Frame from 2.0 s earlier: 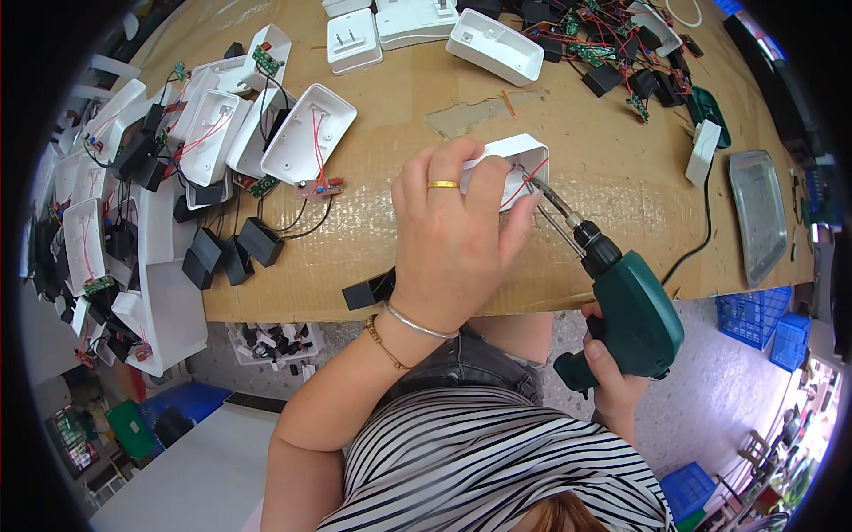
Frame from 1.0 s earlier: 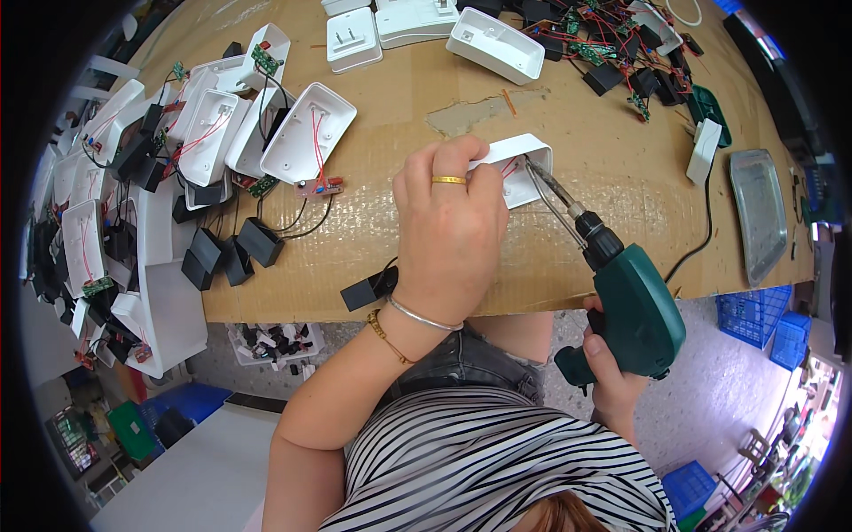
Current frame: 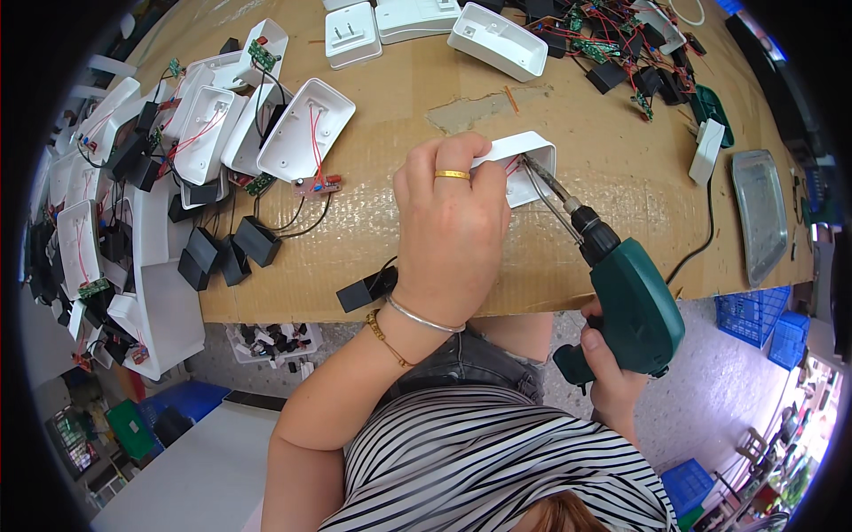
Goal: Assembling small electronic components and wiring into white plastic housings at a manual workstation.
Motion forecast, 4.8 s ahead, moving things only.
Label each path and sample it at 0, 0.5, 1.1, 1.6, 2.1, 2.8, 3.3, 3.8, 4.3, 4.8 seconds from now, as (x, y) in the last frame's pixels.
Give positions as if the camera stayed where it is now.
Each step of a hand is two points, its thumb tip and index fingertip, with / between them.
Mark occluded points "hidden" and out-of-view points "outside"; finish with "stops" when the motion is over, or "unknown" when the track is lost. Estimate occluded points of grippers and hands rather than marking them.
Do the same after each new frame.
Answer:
green soldering gun: (632, 298) (636, 295) (639, 300) (634, 299) (641, 302) (636, 300) (640, 307) (671, 332) (667, 314) (673, 278)
white plastic housing: (516, 168) (517, 168) (518, 167) (516, 168) (517, 168) (517, 168) (517, 168) (519, 169) (506, 171) (121, 94)
right hand: (584, 338)/(602, 295) (589, 333)/(602, 301) (592, 336)/(610, 292) (586, 337)/(603, 298) (593, 337)/(616, 288) (589, 335)/(602, 302) (590, 339)/(612, 292) (620, 365)/(633, 310) (617, 344)/(639, 292) (632, 308)/(646, 259)

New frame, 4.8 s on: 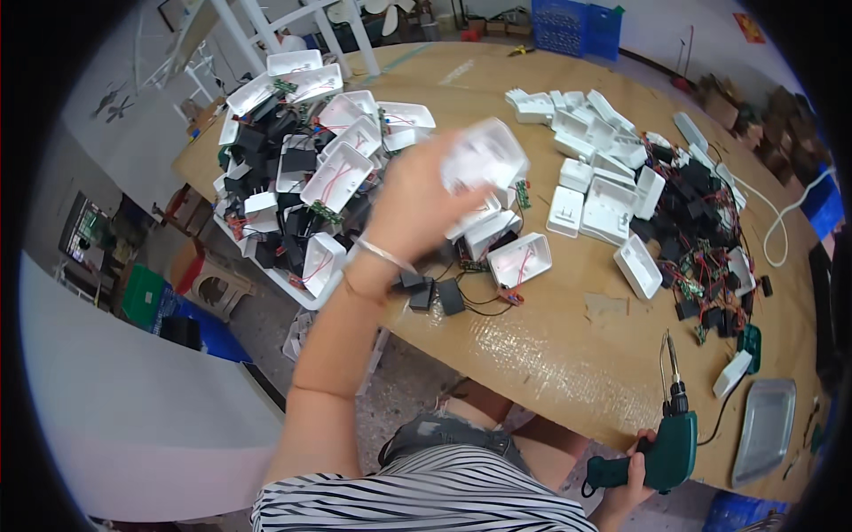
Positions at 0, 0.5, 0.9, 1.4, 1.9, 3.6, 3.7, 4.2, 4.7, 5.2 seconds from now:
green soldering gun: (672, 446) (670, 431) (681, 426) (688, 426) (691, 434) (698, 432) (698, 433) (674, 460) (641, 469) (633, 463)
white plastic housing: (483, 160) (417, 119) (371, 96) (371, 96) (371, 96) (371, 96) (371, 96) (371, 96) hidden hidden
white plastic housing: (566, 211) (566, 211) (569, 175) (598, 326) (604, 346) stops
black module with wired circuit board: hidden hidden hidden hidden hidden (576, 343) (576, 345) (516, 356) stops
left hand: (484, 192)/(460, 142) (414, 77)/(364, 77) (582, 233)/(572, 169) (589, 309)/(595, 282) (634, 294)/(643, 272) (591, 349)/(585, 348) (592, 351)/(586, 349) (595, 355)/(592, 352) stops
right hand: (639, 456)/(660, 431) (636, 444)/(657, 423) (649, 442)/(661, 417) (658, 442)/(665, 416) (663, 447)/(670, 421) (671, 444)/(677, 419) (672, 444)/(677, 419) (640, 471)/(656, 444) (603, 476)/(626, 451) (591, 471)/(619, 449)

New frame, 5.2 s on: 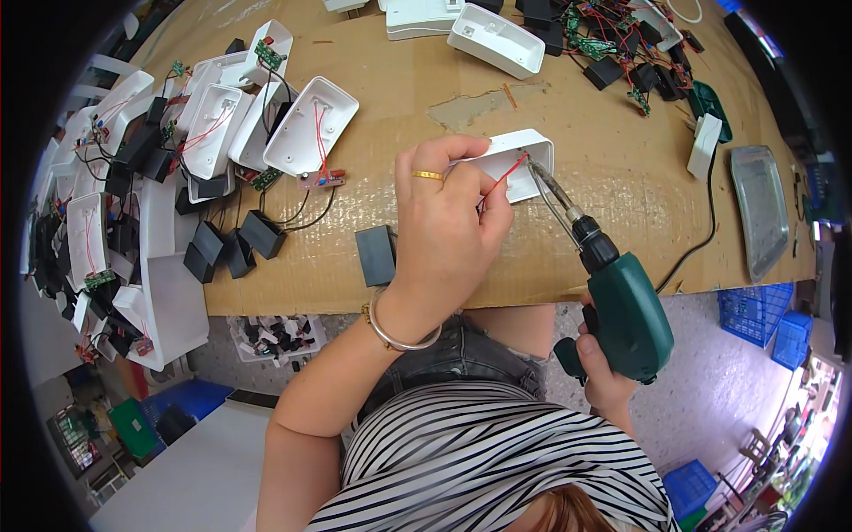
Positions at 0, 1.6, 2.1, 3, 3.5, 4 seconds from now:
green soldering gun: (627, 310) (636, 295) (639, 295) (647, 305) stops
right hand: (575, 343)/(599, 293) (593, 335)/(609, 292) (591, 335)/(608, 293) (605, 341)/(623, 285) stops

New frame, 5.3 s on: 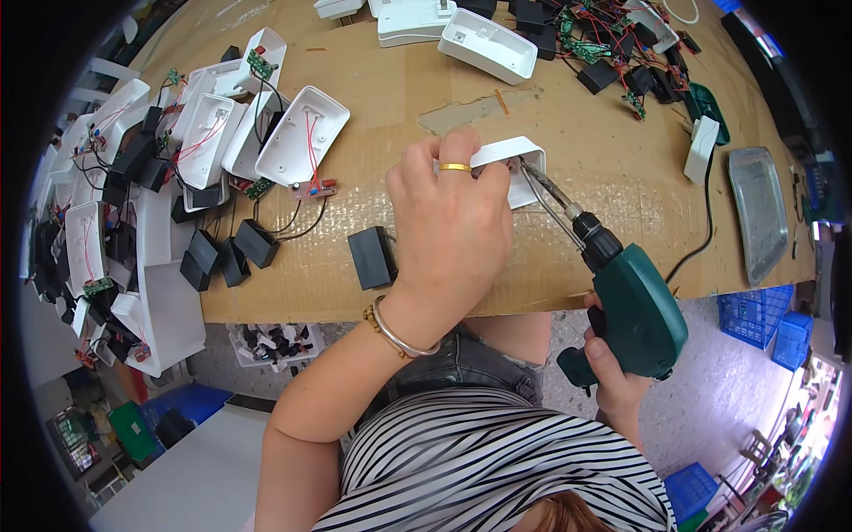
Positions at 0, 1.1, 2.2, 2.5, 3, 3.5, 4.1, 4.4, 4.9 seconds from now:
green soldering gun: (635, 305) (630, 298) (653, 322) (665, 291) (667, 231) (671, 238) (696, 247) (710, 253) (710, 256)
white plastic housing: (507, 173) (508, 172) (497, 170) (477, 133) (370, 87) (270, 63) stops
white plastic housing: (339, 8) (339, 8) (339, 8) (339, 8) (339, 8) (361, 34) (479, 167) (460, 147) (460, 147)
black module with wired circuit board: (373, 257) (372, 256) (361, 258) (328, 254) hidden hidden hidden hidden hidden
left hand: (491, 195)/(491, 181) (491, 192)/(489, 181) (511, 210)/(490, 158) (455, 187)/(431, 99) (207, 41)/(169, 54) (368, 33)/(341, 15) (461, 169)/(449, 138) (560, 53)/(550, 7) outside
right hand: (586, 345)/(608, 290) (583, 334)/(593, 306) (602, 356)/(626, 300) (622, 331)/(634, 271) (640, 276)/(631, 226) (646, 284)/(635, 230) (664, 287)/(658, 234) (682, 287)/(671, 239) (682, 293)/(673, 243)

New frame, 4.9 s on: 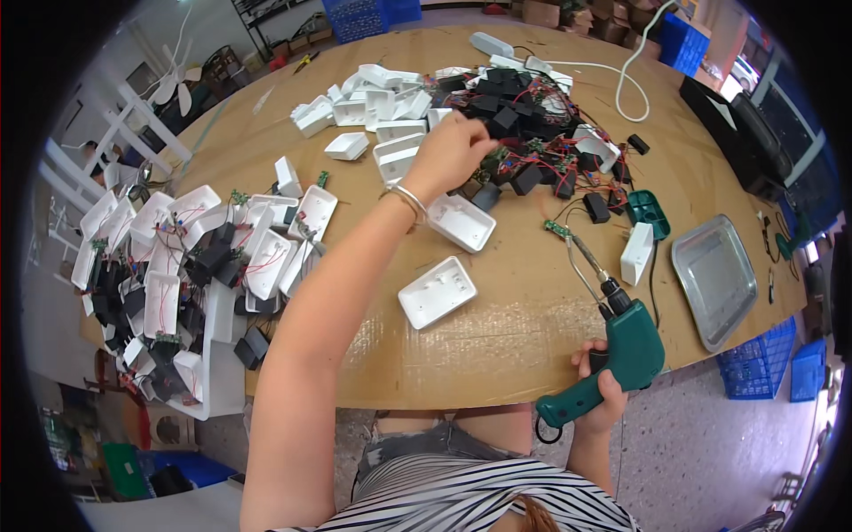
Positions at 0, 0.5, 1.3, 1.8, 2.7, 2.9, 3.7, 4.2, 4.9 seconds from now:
green soldering gun: (632, 342) (628, 341) (626, 342) (617, 335) (616, 339) (616, 340) (575, 400) (566, 393) (564, 390)
white plastic housing: (437, 293) (437, 293) (437, 293) (437, 293) (452, 301) (468, 302) (475, 303) stops
black module with wired circuit board: (486, 194) (417, 180) (344, 354) (381, 396) (373, 332) (381, 332) (392, 325) stops
left hand: (495, 143)/(483, 141) (450, 107)/(449, 115) (358, 321)/(359, 315) (365, 323)/(367, 327) (452, 330)/(448, 326) (463, 321)/(455, 312) (457, 322)/(452, 316) stops
right hand: (607, 376)/(601, 340) (604, 372)/(597, 338) (602, 370)/(594, 335) (596, 363)/(585, 332) (596, 373)/(587, 336) (594, 375)/(586, 338) (537, 427)/(560, 388) (529, 426)/(548, 387) (530, 421)/(538, 397)

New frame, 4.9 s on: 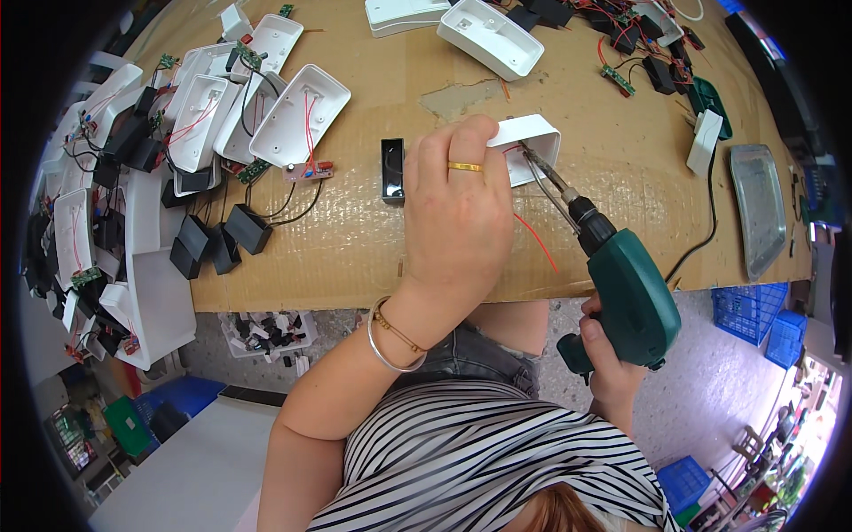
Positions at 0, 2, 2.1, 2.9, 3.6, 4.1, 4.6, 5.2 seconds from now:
green soldering gun: (631, 290) (638, 300) (639, 300) (670, 340) (640, 303) (644, 295) stops
white plastic housing: (522, 149) (542, 164) stops
black module with wired circuit board: (391, 170) (400, 159) (402, 158) (400, 155) (399, 163) (400, 166) stops
left hand: (492, 175)/(486, 161) (493, 232)/(517, 203) (495, 232)/(516, 208) (522, 184)/(524, 173) (513, 172)/(514, 171) stops
right hand: (585, 327)/(594, 293) (591, 336)/(609, 284) (593, 336)/(609, 285) (625, 363)/(636, 305) (591, 335)/(612, 288) (594, 329)/(617, 282) (601, 326)/(619, 284) (601, 323)/(618, 285)

